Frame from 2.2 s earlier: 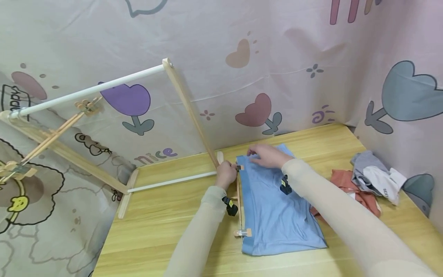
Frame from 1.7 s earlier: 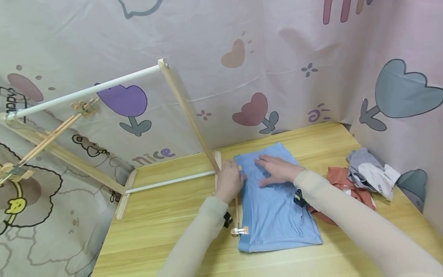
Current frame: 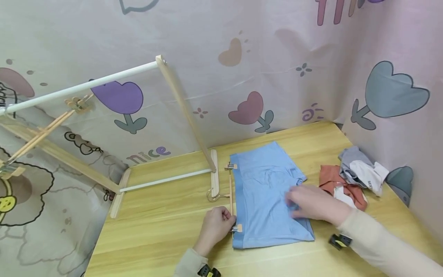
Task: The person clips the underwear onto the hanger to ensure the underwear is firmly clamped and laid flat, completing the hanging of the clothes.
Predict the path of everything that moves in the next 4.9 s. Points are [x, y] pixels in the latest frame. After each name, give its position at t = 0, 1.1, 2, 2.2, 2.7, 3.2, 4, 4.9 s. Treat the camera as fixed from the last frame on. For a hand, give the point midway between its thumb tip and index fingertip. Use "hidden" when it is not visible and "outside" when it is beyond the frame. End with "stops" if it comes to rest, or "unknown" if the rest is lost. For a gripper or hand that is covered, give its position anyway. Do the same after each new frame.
light blue boxer briefs: [268, 198] [264, 198] [239, 207] [228, 209] [198, 209] [176, 217] [134, 200] [111, 164]
wooden clip hanger: [231, 197] [229, 195] [212, 184] [205, 184] [181, 182] [160, 189] [119, 168] [89, 132]
left hand: [228, 223] [225, 215] [201, 209] [192, 209] [166, 210] [140, 218] [99, 194] [71, 151]
right hand: [279, 214] [284, 227] [281, 233] [279, 230] [278, 220] [278, 215] [275, 211] [275, 211]

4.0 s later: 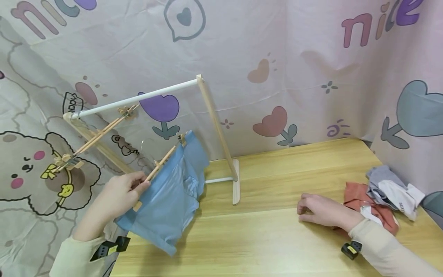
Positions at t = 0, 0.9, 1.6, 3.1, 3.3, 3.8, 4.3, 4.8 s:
light blue boxer briefs: [168, 195] [151, 163] [139, 158] [142, 157] [144, 157] [142, 156] [145, 157] [141, 154]
wooden clip hanger: [158, 167] [137, 135] [121, 129] [128, 128] [128, 128] [127, 129] stops
orange briefs with white waistband: [368, 207] [368, 207] [368, 207] [368, 207] [368, 207] [368, 207] [368, 207] [356, 219]
left hand: [141, 188] [122, 149] [104, 142] [109, 143] [110, 143] [108, 143] [108, 141] [172, 165]
right hand: [296, 222] [296, 221] [296, 222] [297, 222] [297, 222] [297, 223] [303, 213] [333, 194]

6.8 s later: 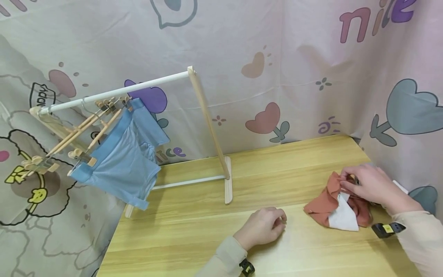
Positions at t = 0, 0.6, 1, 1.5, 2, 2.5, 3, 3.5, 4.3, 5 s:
orange briefs with white waistband: [338, 205] [311, 186] [294, 185] [277, 206] [274, 209] [273, 210] [272, 212] [274, 200] [278, 191] [282, 202]
left hand: [282, 226] [277, 215] [268, 206] [261, 205] [249, 210] [242, 209] [234, 198] [233, 175] [250, 202] [234, 192]
right hand: [340, 185] [319, 172] [295, 176] [269, 198] [273, 214] [274, 213] [274, 204] [279, 180] [281, 231] [321, 242]

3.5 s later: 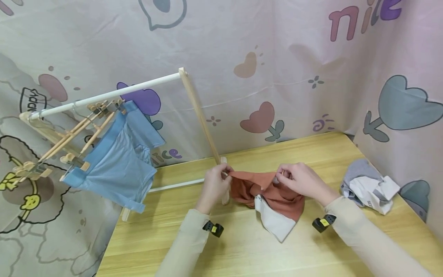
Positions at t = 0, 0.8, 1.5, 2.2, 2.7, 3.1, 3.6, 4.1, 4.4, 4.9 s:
orange briefs with white waistband: [270, 199] [274, 190] [278, 200] [277, 202] [278, 201] [277, 208] [275, 215] [271, 216] stops
left hand: [228, 175] [247, 202] [230, 192] [247, 211] [249, 199] [249, 189] [229, 183] [227, 189] [224, 188] [220, 189]
right hand: [274, 179] [278, 229] [317, 239] [295, 213] [297, 218] [282, 240] [269, 189] [249, 174] [249, 170] [248, 168]

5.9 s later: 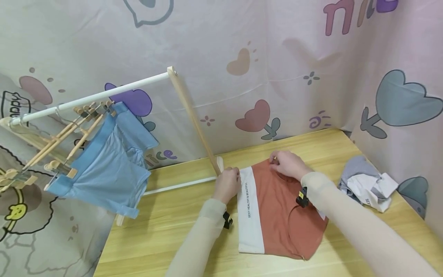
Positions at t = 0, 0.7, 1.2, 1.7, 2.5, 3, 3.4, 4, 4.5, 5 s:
left hand: [236, 178] [239, 184] [239, 183] [240, 185] [238, 186] [239, 187] [245, 179] stops
right hand: [267, 166] [264, 185] [256, 209] [256, 256] [295, 184] [294, 184] [271, 176] [258, 161] [257, 161] [258, 165]

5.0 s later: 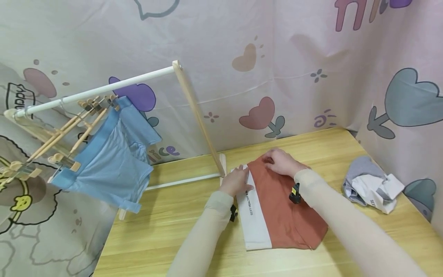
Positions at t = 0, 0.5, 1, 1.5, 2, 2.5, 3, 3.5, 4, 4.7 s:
left hand: [248, 179] [248, 180] [251, 180] [253, 204] [248, 221] [246, 217] [246, 219] [212, 196] [109, 169] [5, 165]
right hand: [261, 163] [289, 193] [296, 196] [300, 217] [304, 223] [300, 215] [301, 209] stops

